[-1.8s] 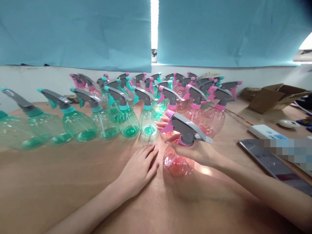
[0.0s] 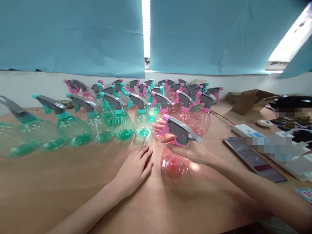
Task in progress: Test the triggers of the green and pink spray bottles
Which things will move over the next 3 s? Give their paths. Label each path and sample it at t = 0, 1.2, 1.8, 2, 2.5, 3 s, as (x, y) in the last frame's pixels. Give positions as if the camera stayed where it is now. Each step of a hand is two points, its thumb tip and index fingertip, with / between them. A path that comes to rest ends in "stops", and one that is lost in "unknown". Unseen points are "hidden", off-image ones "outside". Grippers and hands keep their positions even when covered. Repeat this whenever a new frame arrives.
pink spray bottle: (176, 153) (191, 148) (235, 111) (225, 115) (222, 115) (222, 119)
left hand: (152, 161)/(153, 151) (164, 165)/(166, 157) (196, 160)/(198, 152) (199, 157)/(200, 149) (206, 152)/(206, 145) (190, 160)/(192, 153)
right hand: (167, 147)/(158, 138) (184, 166)/(189, 142) (228, 120)/(232, 106) (220, 121)/(223, 109) (219, 123)/(221, 109) (200, 161)/(193, 154)

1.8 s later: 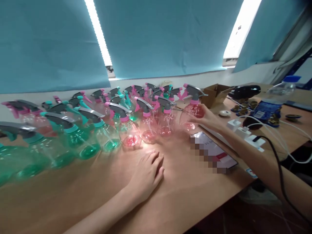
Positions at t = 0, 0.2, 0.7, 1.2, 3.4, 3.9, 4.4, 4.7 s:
pink spray bottle: (193, 111) (187, 116) (185, 116) (184, 121) stops
green spray bottle: hidden hidden hidden hidden outside outside (76, 203) (110, 179)
left hand: (162, 168)/(165, 158) (166, 163)/(168, 154) (172, 157)/(174, 148) (156, 168)/(160, 160) outside outside (127, 202)/(108, 167) (141, 194)/(127, 158)
right hand: (188, 120)/(191, 107) (183, 123)/(186, 110) (183, 124)/(185, 110) (161, 169)/(154, 164) outside outside/(16, 204) (83, 179)/(84, 162) (120, 160)/(108, 149)

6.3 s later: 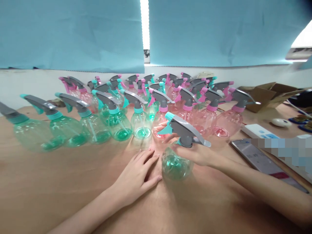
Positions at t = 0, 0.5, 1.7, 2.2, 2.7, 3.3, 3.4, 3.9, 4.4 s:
right hand: (174, 147)/(160, 132) (175, 147)/(159, 133) (174, 148)/(169, 144) (175, 149)/(163, 138) unknown

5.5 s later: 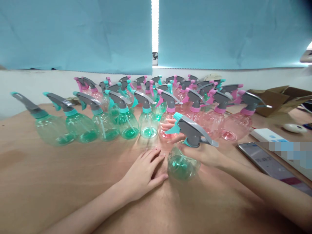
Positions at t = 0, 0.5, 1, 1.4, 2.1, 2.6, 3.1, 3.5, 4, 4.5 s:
right hand: (178, 146)/(176, 150) (182, 148)/(165, 137) (185, 147)/(180, 150) (179, 144)/(175, 143) (177, 142)/(168, 130) (177, 142)/(169, 135) (180, 144)/(169, 130) (182, 147)/(177, 142) (183, 145)/(186, 148) (181, 143)/(183, 145)

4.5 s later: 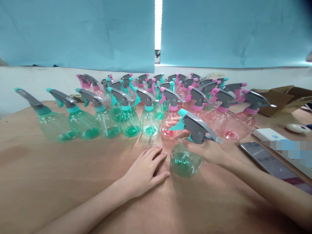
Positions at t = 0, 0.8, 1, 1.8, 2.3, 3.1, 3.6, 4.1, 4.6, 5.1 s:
left hand: (168, 174)/(168, 154) (168, 175)/(168, 154) (168, 175)/(168, 154) (169, 174)/(167, 154) (169, 174)/(167, 154) (169, 174)/(168, 154) (167, 184)/(166, 164) (163, 198)/(158, 175) stops
right hand: (183, 141)/(185, 143) (183, 142)/(181, 141) (183, 143)/(182, 141) (188, 142)/(189, 146) (184, 141)/(178, 136) (185, 141)/(174, 131) (186, 140)/(179, 136) (185, 142)/(183, 140) (188, 143)/(174, 135) (190, 143)/(186, 144)

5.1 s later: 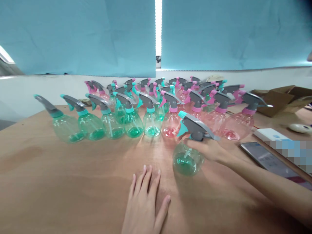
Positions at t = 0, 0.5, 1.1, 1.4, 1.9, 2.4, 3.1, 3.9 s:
green spray bottle: (189, 151) (186, 156) (186, 156) (187, 156) (187, 156) (187, 156) (187, 155) (111, 187)
left hand: (164, 195)/(161, 172) (164, 195)/(161, 172) (164, 190)/(161, 169) (164, 188)/(160, 167) unknown
right hand: (187, 141)/(184, 141) (182, 147)/(167, 131) (181, 146)/(172, 140) (181, 146)/(177, 144) (182, 146)/(179, 145) (184, 147)/(183, 145) (180, 146)/(168, 128) (80, 182)/(80, 158)

